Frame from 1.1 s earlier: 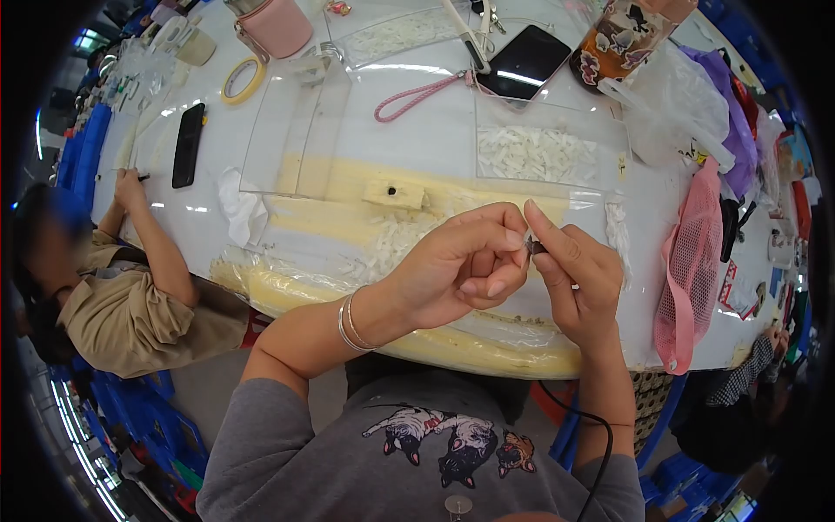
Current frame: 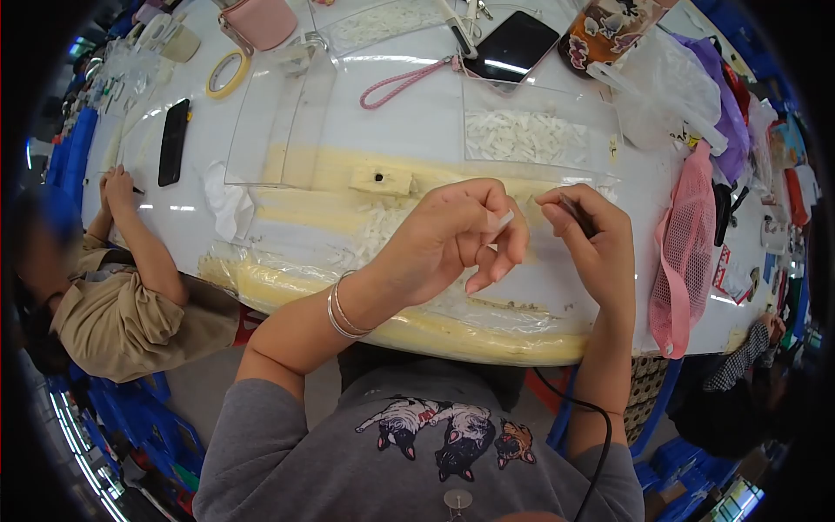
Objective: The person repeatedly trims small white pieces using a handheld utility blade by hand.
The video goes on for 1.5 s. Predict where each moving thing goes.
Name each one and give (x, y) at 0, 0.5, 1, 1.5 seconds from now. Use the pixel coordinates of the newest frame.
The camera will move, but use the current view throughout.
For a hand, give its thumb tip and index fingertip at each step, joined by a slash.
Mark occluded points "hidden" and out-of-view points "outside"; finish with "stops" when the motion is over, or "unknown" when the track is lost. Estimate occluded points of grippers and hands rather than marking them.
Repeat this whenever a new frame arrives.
small metal utility blade: (569, 209) (550, 209) (568, 228) (565, 233)
small white plastic piece: (504, 221) (508, 208) (532, 240) (532, 235)
left hand: (496, 212)/(489, 227) (508, 208)/(494, 215) (530, 245)/(520, 257) (523, 239)/(517, 256)
right hand: (548, 211)/(546, 206) (542, 209)/(545, 199) (536, 222)/(546, 221) (541, 236)/(535, 212)

